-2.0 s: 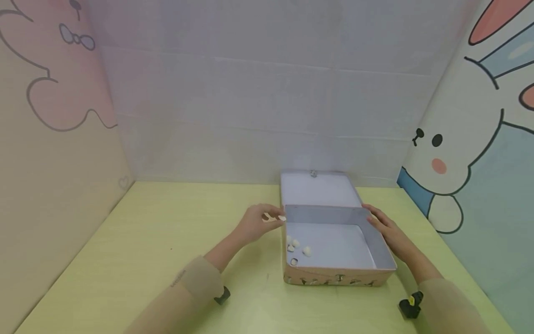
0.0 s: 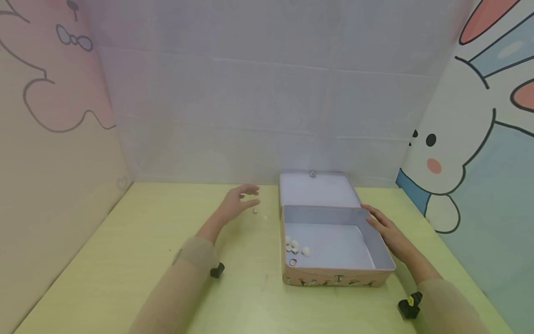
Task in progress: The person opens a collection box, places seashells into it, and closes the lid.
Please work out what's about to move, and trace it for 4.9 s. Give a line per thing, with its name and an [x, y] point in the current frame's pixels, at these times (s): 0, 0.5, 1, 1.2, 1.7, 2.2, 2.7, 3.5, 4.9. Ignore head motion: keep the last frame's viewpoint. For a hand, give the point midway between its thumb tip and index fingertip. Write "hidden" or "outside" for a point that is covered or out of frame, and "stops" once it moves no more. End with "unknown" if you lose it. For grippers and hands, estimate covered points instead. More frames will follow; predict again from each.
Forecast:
small dark-rimmed seashell: [255, 212] [255, 212] [254, 212] [254, 212] [254, 216] [256, 215] [259, 207] [268, 198] [309, 245]
left hand: [258, 194] [255, 201] [253, 211] [254, 211] [253, 217] [255, 216] [258, 208] [268, 199] [309, 248]

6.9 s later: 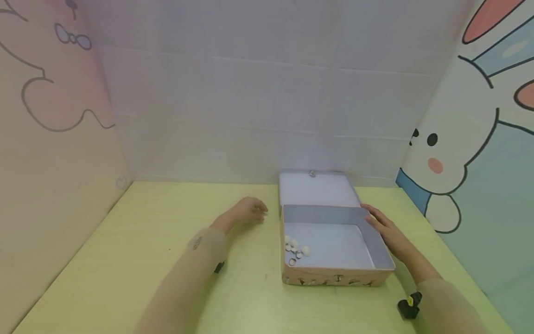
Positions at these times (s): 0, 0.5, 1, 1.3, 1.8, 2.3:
small white seashell: [265, 217] [266, 217] [266, 219] [266, 218] [265, 213] [273, 208]

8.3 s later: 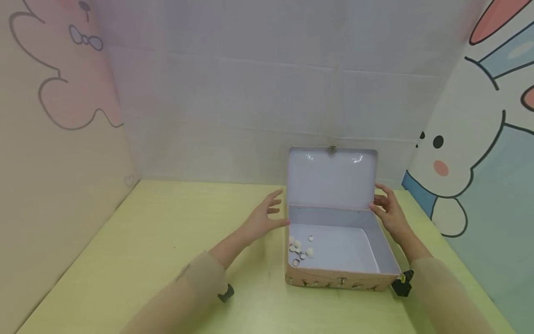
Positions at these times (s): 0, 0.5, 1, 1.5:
left hand: [285, 205] [284, 176] [288, 160] [291, 158]

